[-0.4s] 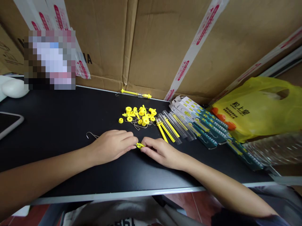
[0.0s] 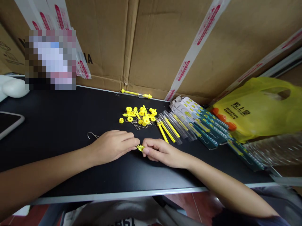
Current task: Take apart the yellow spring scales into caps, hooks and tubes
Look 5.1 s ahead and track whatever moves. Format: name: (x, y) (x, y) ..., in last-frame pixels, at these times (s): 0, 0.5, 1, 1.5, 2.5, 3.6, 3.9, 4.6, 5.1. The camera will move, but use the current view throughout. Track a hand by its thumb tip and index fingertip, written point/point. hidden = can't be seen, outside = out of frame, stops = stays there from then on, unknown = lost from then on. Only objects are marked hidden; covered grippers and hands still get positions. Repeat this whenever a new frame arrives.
yellow scale rod with spring: hidden (138, 144) (129, 142) (128, 142) (132, 146) (135, 137) (133, 136) (135, 130) (137, 140)
flat yellow hanger tab: (141, 148) (144, 149) (148, 131) (149, 128) stops
left hand: (135, 146)/(136, 145) (134, 144)/(135, 143) (134, 144)/(135, 141) (133, 144)/(136, 140) (133, 148)/(134, 145) (125, 128)/(131, 125) (126, 128)/(132, 123) (128, 138)/(135, 140) (128, 144)/(134, 147)
right hand: (143, 151)/(146, 157) (148, 149)/(151, 157) (148, 133)/(149, 133) (150, 129)/(150, 129) (137, 150)/(140, 149) (144, 152)/(150, 154) (142, 156)/(144, 154) (147, 145)/(147, 136) (144, 148)/(138, 137)

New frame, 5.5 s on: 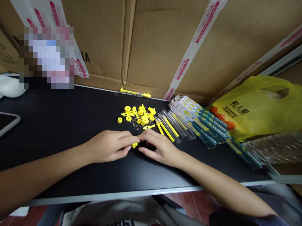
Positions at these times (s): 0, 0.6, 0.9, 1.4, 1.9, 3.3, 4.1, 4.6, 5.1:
left hand: (129, 146)/(139, 143) (128, 147)/(137, 143) (125, 144)/(136, 142) (132, 147)/(132, 146) (132, 149)/(131, 147) (130, 147)/(138, 143) (131, 148)/(137, 146) (128, 148)/(138, 142) (131, 146)/(130, 146)
right hand: (141, 150)/(136, 142) (140, 151)/(136, 143) (140, 151)/(136, 144) (140, 152)/(136, 146) (142, 150)/(137, 147) (140, 151)/(139, 148) (140, 153)/(139, 152) (142, 150)/(143, 151) (142, 150)/(143, 151)

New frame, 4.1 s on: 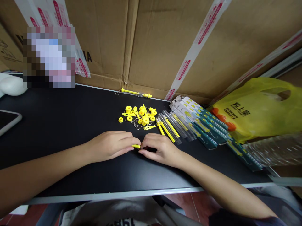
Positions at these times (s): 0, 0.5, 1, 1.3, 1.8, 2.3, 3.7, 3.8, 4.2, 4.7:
yellow scale rod with spring: (135, 146) (130, 146) (133, 145) (138, 145) (137, 146) (137, 147) (139, 151) (138, 152) (136, 154) (136, 154)
metal wire hook: hidden (141, 144) (142, 146) (143, 146) (140, 151) (141, 153) (138, 157) (137, 158) hidden hidden
left hand: (131, 148)/(138, 146) (128, 148)/(139, 142) (131, 146)/(131, 146) (134, 145)/(136, 144) (134, 147)/(134, 147) (135, 150)/(135, 147) (135, 149)/(132, 152) (136, 153)/(132, 152) (138, 153)/(129, 152) (138, 157)/(129, 156)
right hand: (141, 153)/(140, 152) (142, 150)/(143, 151) (142, 150)/(143, 151) (143, 150)/(144, 152) (143, 149)/(142, 150) (142, 149)/(143, 151) (140, 149)/(145, 148) (140, 149)/(144, 149) (137, 155)/(143, 152) (138, 160)/(145, 160)

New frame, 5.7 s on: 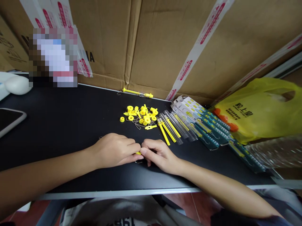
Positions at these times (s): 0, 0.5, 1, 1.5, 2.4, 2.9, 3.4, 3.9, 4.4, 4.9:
left hand: (141, 155)/(131, 153) (139, 155)/(131, 154) (139, 152)/(132, 151) (136, 155)/(131, 154) (141, 170)/(131, 153) (140, 168)/(130, 152) (140, 166)/(130, 152) (140, 166)/(130, 152) (141, 165)/(127, 152) (141, 169)/(128, 153)
right hand: (141, 150)/(148, 160) (141, 155)/(145, 158) (142, 146)/(148, 155) (140, 147)/(146, 157) (139, 149)/(146, 159) (139, 150)/(148, 161) (140, 149)/(148, 161) (140, 152)/(148, 161) (140, 152)/(144, 161) (138, 156)/(144, 162)

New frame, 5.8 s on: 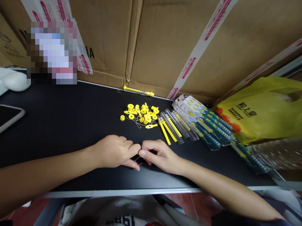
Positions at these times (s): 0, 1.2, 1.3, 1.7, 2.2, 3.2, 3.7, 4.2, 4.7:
yellow scale rod with spring: hidden (138, 151) (139, 150) (140, 149) (141, 157) (140, 162) (141, 160) (140, 158) (139, 155)
metal wire hook: (138, 161) (139, 159) (139, 158) (140, 157) (143, 166) (146, 169) (147, 166) (146, 164) (144, 164)
left hand: (141, 167)/(129, 153) (141, 163)/(128, 150) (141, 163)/(129, 150) (142, 161)/(131, 149) (143, 172)/(130, 153) (147, 173)/(130, 157) (148, 169)/(131, 155) (147, 165)/(131, 154) (147, 171)/(130, 153)
right hand: (139, 155)/(149, 163) (140, 149)/(150, 160) (140, 148)/(150, 159) (141, 145)/(150, 157) (140, 150)/(150, 160) (139, 156)/(150, 164) (139, 153)/(150, 163) (139, 154)/(150, 164) (139, 147)/(148, 159)

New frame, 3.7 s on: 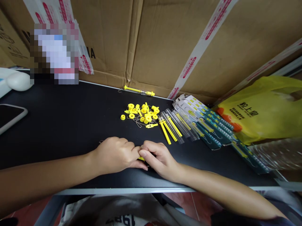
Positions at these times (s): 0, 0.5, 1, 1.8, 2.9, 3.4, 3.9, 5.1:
yellow scale rod with spring: (141, 159) (141, 156) (139, 154) (139, 154) (142, 155) (142, 152) (141, 152) (141, 142)
metal wire hook: (147, 165) (146, 163) (144, 163) (144, 161) (145, 163) (145, 160) (145, 161) (149, 125)
left hand: (148, 168)/(131, 154) (147, 163)/(131, 153) (147, 169)/(130, 152) (146, 161)/(132, 152) (148, 169)/(135, 153) (147, 164)/(134, 149) (147, 164)/(134, 150) (135, 140)/(135, 141)
right hand: (139, 152)/(150, 161) (140, 153)/(150, 163) (139, 146)/(148, 158) (139, 152)/(149, 160) (142, 146)/(150, 157) (142, 142)/(149, 155) (141, 145)/(149, 156) (152, 124)/(156, 125)

